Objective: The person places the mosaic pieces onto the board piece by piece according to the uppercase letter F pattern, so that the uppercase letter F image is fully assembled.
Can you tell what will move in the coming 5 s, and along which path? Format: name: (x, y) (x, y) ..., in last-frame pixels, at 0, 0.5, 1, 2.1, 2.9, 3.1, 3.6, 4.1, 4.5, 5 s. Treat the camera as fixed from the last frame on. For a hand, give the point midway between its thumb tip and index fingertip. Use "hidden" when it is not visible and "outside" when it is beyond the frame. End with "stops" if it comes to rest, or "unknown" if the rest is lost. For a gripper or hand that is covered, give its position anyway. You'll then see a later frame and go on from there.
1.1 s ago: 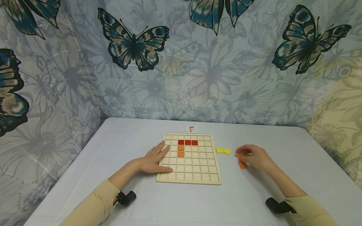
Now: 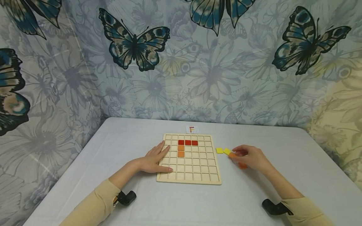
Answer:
orange square mosaic tile: (232, 156) (222, 156) (211, 157) (190, 161) (182, 161) stops
right hand: (237, 156) (226, 156) (215, 157) (195, 162) (186, 161) (186, 162) (190, 161) (206, 162) (221, 162) (239, 162)

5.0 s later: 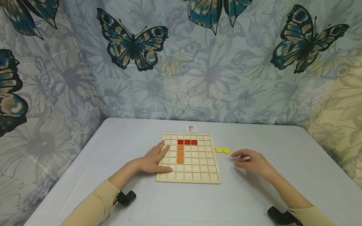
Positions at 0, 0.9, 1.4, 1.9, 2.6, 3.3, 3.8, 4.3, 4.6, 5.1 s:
orange square mosaic tile: hidden (237, 163) (236, 164) (234, 163) (227, 165) (215, 165) (206, 166) (198, 167) (193, 168) (185, 167)
right hand: (238, 161) (242, 165) (242, 164) (241, 164) (233, 165) (221, 166) (213, 167) (204, 169) (199, 169) (190, 168)

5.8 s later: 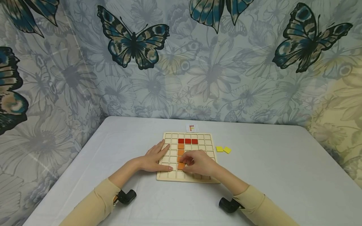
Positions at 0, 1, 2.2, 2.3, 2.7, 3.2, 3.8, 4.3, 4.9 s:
yellow square mosaic tile: (219, 149) (219, 149) (220, 149) (220, 149) (220, 150) (220, 149) (213, 149) (203, 151) (192, 153)
right hand: (186, 167) (188, 165) (224, 150) (225, 150) (225, 150) (226, 150) (219, 149) (209, 153) (198, 154)

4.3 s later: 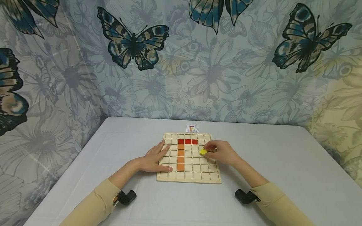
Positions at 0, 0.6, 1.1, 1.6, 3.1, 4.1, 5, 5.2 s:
yellow square mosaic tile: (203, 152) (192, 153) (189, 153) stops
yellow square mosaic tile: (228, 151) (228, 151) (228, 151) (228, 151) (228, 152) (223, 151) (209, 152) (205, 153)
right hand: (209, 153) (198, 155) (195, 154) (197, 153) (233, 153) (229, 152) (214, 153) (211, 154)

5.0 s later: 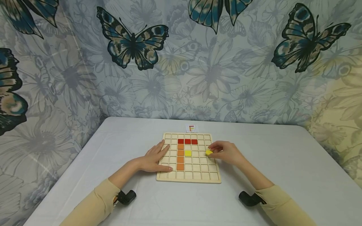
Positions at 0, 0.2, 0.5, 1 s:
yellow square mosaic tile: (209, 152) (205, 153) (200, 153) hidden
right hand: (214, 153) (210, 153) (205, 155) unknown

